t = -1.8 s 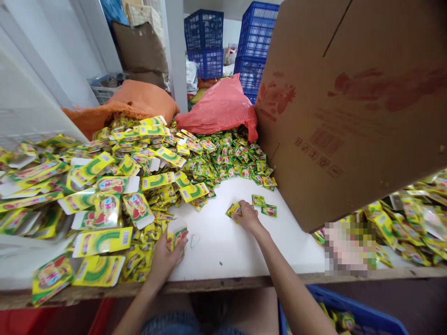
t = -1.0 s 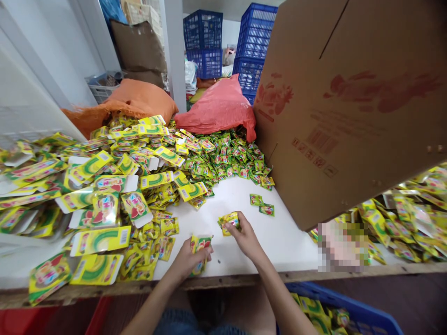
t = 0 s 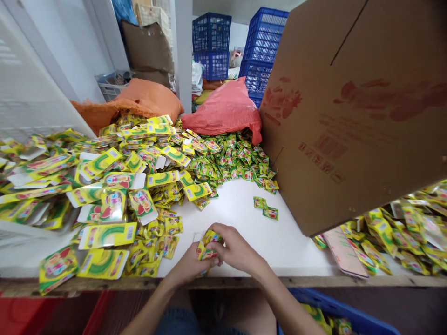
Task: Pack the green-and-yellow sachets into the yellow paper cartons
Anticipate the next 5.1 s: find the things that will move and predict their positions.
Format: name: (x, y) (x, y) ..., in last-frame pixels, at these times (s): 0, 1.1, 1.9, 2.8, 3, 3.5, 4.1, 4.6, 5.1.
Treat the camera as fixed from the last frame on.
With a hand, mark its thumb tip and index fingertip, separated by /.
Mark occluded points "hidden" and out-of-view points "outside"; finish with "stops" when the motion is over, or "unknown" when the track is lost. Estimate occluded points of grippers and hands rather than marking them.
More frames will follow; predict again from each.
left hand: (219, 259)/(220, 257) (216, 256)/(217, 246) (217, 248)/(212, 241) stops
right hand: (212, 244)/(209, 243) (213, 250)/(211, 254) (350, 276)/(365, 270) (347, 273)/(356, 268) stops

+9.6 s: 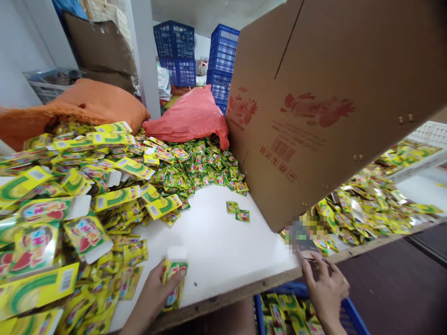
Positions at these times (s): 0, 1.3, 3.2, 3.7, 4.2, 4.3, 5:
yellow paper carton: (173, 281) (174, 281) (174, 284) (173, 285) (179, 279) (178, 284) (182, 292)
left hand: (184, 268)/(183, 261) (184, 268)/(182, 261) (185, 268)/(181, 264) (182, 270)/(181, 264) (184, 283)/(182, 257) (184, 290)/(185, 266) (183, 296)/(182, 265)

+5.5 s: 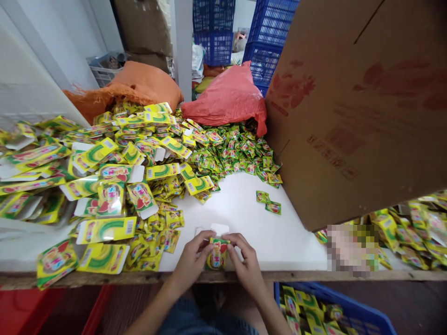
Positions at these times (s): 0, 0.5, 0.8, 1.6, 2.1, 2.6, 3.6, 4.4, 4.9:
yellow paper carton: (199, 184) (199, 184) (199, 184) (199, 184) (201, 184) (230, 223) (196, 216) (201, 216) (203, 218)
bunch of green-and-yellow sachets: hidden hidden hidden hidden hidden hidden (262, 196) (259, 196) (256, 206)
left hand: (214, 244)/(216, 235) (214, 243)/(218, 234) (215, 239)/(219, 238) (216, 245)/(220, 242) (201, 195)/(199, 177) (223, 239)/(223, 217) (195, 210)/(194, 201) (203, 213)/(200, 202) (209, 220)/(206, 208)
right hand: (230, 246)/(223, 238) (226, 241)/(220, 236) (224, 241)/(220, 237) (229, 244)/(222, 240) (283, 281)/(278, 269) (234, 223)/(237, 210) (266, 192)/(267, 194) (260, 194)/(266, 197) (253, 196)/(258, 196)

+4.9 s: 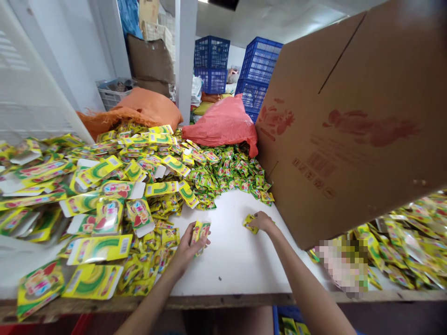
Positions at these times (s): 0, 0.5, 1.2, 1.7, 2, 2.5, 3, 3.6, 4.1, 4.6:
yellow paper carton: (200, 235) (207, 243) (209, 249) (213, 274) (213, 275) (217, 266) (217, 269) (216, 271) (217, 272) hidden
bunch of green-and-yellow sachets: (251, 223) (236, 220) (218, 232) (213, 253) (213, 259) hidden hidden hidden hidden hidden
left hand: (207, 237)/(204, 226) (216, 250)/(214, 241) (218, 261)/(217, 247) (221, 268)/(223, 261) (220, 266)/(224, 253) (220, 260)/(213, 237) (217, 255)/(218, 244) (218, 251)/(222, 252) (220, 259)/(227, 252) (187, 200)/(200, 194)
right hand: (248, 213)/(253, 213) (235, 221)/(234, 216) (220, 237)/(217, 234) (214, 250)/(213, 250) (213, 259)/(212, 259) (230, 254)/(231, 249) (228, 249)/(225, 243) (223, 250)/(222, 253) (225, 257)/(222, 257) (288, 299)/(281, 286)

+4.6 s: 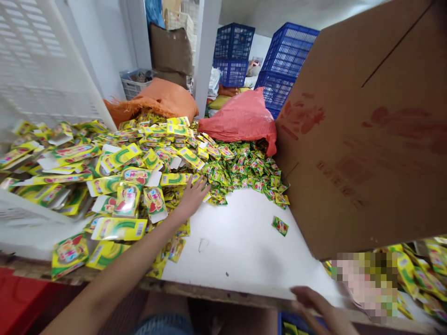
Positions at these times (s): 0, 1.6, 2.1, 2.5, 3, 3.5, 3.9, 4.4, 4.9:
yellow paper carton: (200, 186) (210, 231) (210, 223) (216, 223) (217, 241) (219, 267) (218, 270) (223, 268) (226, 268)
bunch of green-and-yellow sachets: hidden (230, 219) (230, 216) (231, 211) (231, 216) (229, 245) (219, 253) hidden hidden
left hand: (200, 194)/(213, 188) (220, 224)/(221, 221) (216, 215)/(219, 212) (217, 213)/(221, 211) (231, 236)/(230, 230) (233, 263)/(234, 258) (230, 260)/(229, 241) (224, 255)/(223, 245) (226, 257)/(222, 244)
right hand: (299, 307)/(292, 293) (226, 222)/(226, 213) (231, 220)/(228, 214) (230, 214)/(231, 209) (234, 218)/(233, 212) (231, 250)/(228, 240) (226, 256)/(222, 251) (235, 253)/(235, 250) (235, 257)/(233, 248)

